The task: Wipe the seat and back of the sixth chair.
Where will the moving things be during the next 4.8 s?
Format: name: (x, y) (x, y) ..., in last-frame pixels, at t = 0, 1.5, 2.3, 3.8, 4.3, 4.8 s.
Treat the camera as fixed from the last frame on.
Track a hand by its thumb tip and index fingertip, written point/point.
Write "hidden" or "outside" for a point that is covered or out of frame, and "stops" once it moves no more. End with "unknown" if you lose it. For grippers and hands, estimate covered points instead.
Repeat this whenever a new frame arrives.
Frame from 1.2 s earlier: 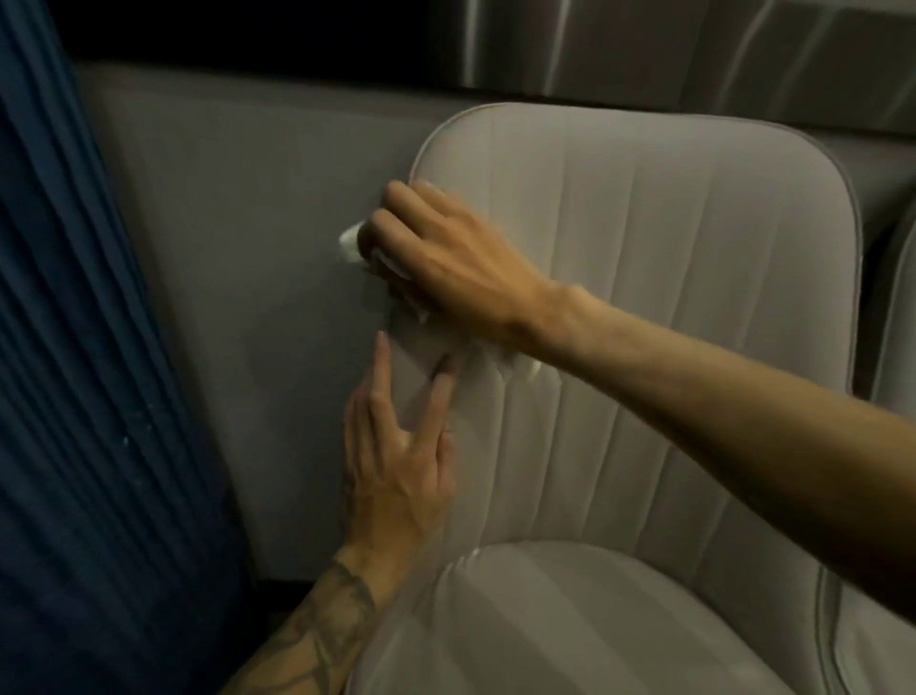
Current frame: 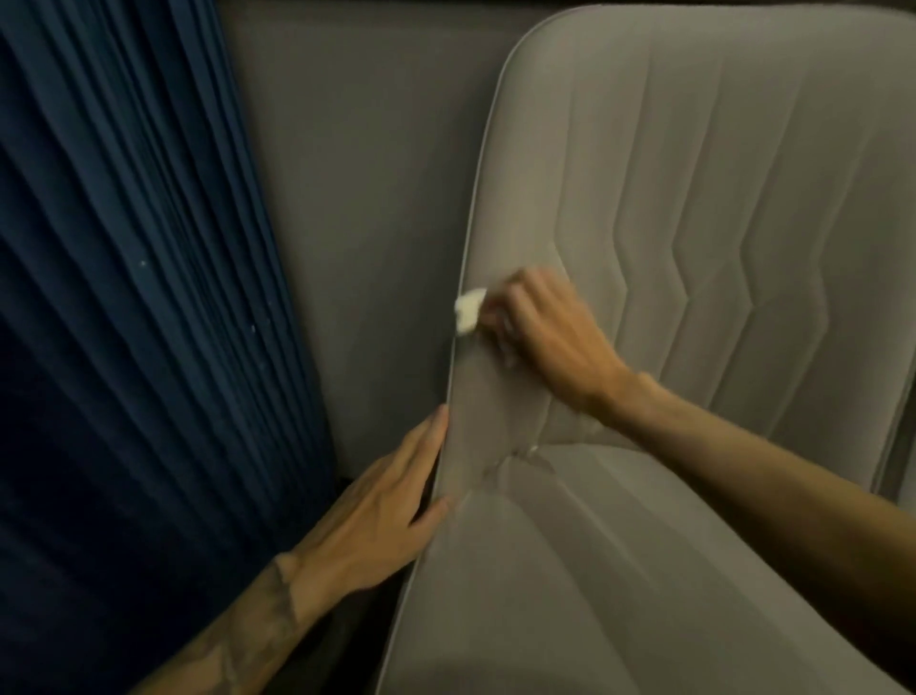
white wiping cloth: (475, 312) outside outside hidden hidden hidden
left hand: (462, 493)/(447, 403) (451, 504)/(441, 435) (410, 627)/(427, 563) unknown
right hand: (489, 316)/(499, 310) outside/(386, 687) outside/(416, 664) unknown

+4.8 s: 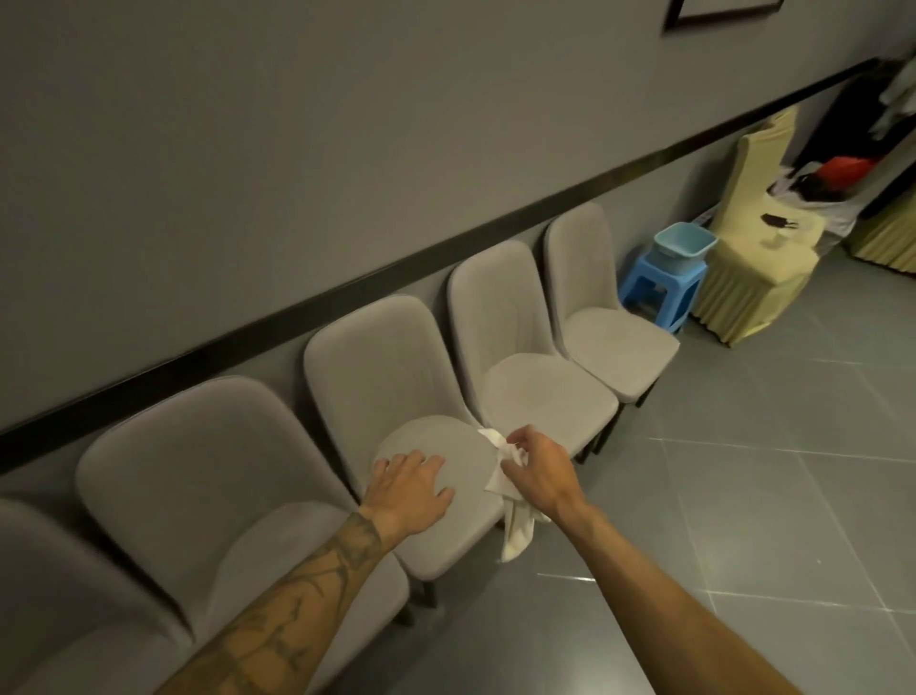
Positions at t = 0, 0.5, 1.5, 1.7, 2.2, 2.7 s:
white wiping cloth: (511, 492) (634, 357) (734, 231) (731, 218) (718, 212) (680, 245)
left hand: (452, 483)/(441, 452) (596, 352)/(577, 341) (714, 236)/(693, 234) (712, 221)/(692, 222) (704, 216)/(684, 219) (668, 256)/(654, 258)
right hand: (505, 464)/(510, 443) (628, 336)/(628, 326) (727, 219)/(725, 215) (725, 207)/(721, 204) (714, 205)/(710, 202) (674, 238)/(671, 236)

